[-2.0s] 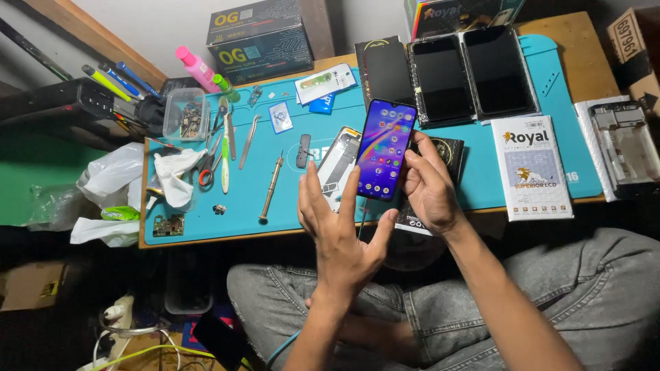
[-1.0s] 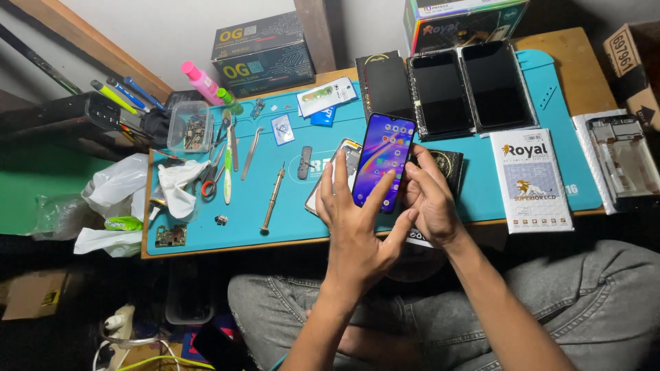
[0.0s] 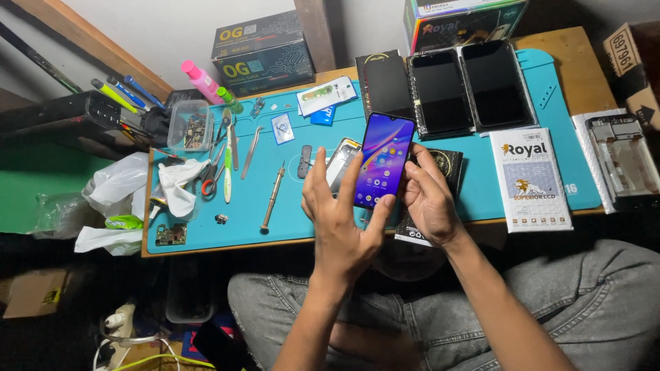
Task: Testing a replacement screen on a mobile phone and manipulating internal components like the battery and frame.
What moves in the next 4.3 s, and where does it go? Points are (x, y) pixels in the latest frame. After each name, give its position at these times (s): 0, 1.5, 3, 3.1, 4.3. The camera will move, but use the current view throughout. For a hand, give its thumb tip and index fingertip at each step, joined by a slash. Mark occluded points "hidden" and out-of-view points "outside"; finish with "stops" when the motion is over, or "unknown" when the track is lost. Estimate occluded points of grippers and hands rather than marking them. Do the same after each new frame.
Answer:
left hand: (395, 198)/(363, 156) (308, 172)/(310, 165) (312, 172)/(312, 167) stops
right hand: (410, 163)/(397, 139) (392, 176)/(394, 140) stops

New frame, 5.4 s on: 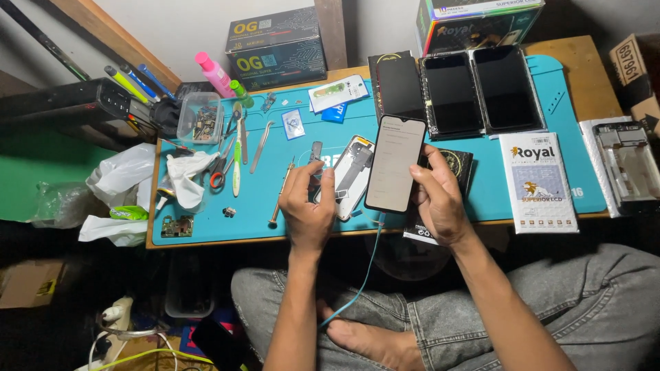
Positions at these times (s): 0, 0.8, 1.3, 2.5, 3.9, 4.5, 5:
left hand: (328, 169)/(324, 163) (328, 169)/(324, 164) (328, 169)/(324, 164) (328, 169)/(324, 164) (329, 171)/(324, 164) (330, 170)/(324, 163) (343, 176)/(329, 153)
right hand: (410, 164)/(408, 137) (393, 182)/(405, 142) (384, 192)/(404, 139) (401, 184)/(405, 138) stops

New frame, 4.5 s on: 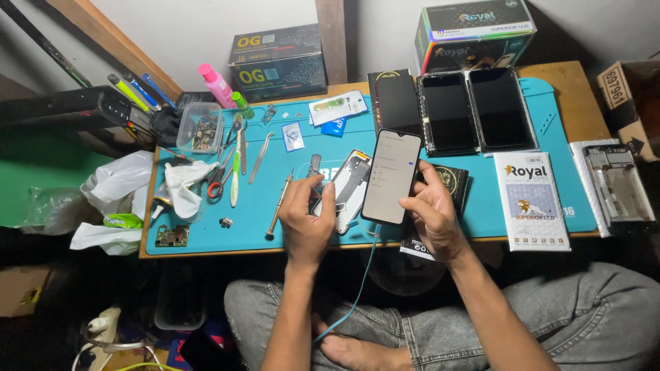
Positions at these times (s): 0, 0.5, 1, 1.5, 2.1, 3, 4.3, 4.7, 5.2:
left hand: (331, 184)/(325, 177) (344, 190)/(330, 168) (392, 208)/(381, 165) (330, 182)/(323, 160) (327, 184)/(324, 171) (332, 181)/(329, 175) (363, 194)/(337, 160) (359, 193)/(338, 165) (359, 193)/(340, 169)

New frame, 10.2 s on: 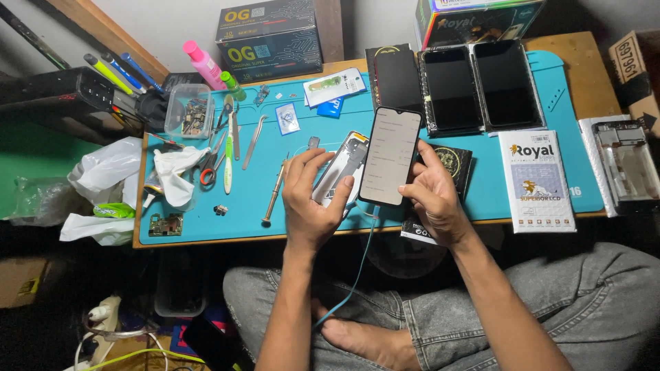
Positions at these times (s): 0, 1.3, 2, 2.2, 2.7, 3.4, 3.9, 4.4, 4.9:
left hand: (353, 177)/(334, 157) (352, 177)/(334, 157) (352, 178)/(335, 158) (346, 179)/(337, 165) (331, 191)/(338, 164) (333, 190)/(337, 162) (333, 189)/(337, 161) (336, 185)/(335, 159) (336, 185)/(335, 161)
right hand: (397, 187)/(404, 129) (403, 175)/(406, 132) (400, 177)/(404, 132) stops

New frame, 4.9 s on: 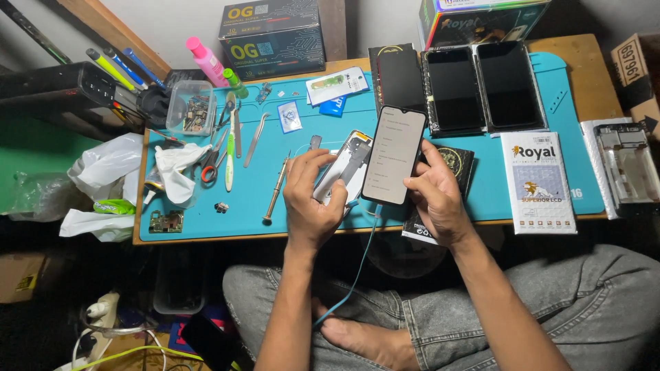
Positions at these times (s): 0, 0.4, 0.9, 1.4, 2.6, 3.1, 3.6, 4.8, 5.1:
light blue charging cable: (358, 274) (358, 274) (358, 274) (358, 274) (291, 348) (260, 361) outside outside outside
left hand: (338, 183)/(337, 160) (339, 183)/(338, 160) (337, 185)/(338, 161) (339, 185)/(338, 161) (372, 220)/(364, 220) (334, 241)/(327, 235) outside (271, 266)/(263, 255) (240, 275)/(236, 269)
right hand: (403, 181)/(409, 129) (403, 180)/(408, 130) (402, 179)/(408, 134) (404, 180)/(408, 135) (413, 176)/(417, 136) (424, 175)/(419, 134) (335, 317)/(328, 286) (418, 180)/(407, 135) (419, 183)/(409, 132)

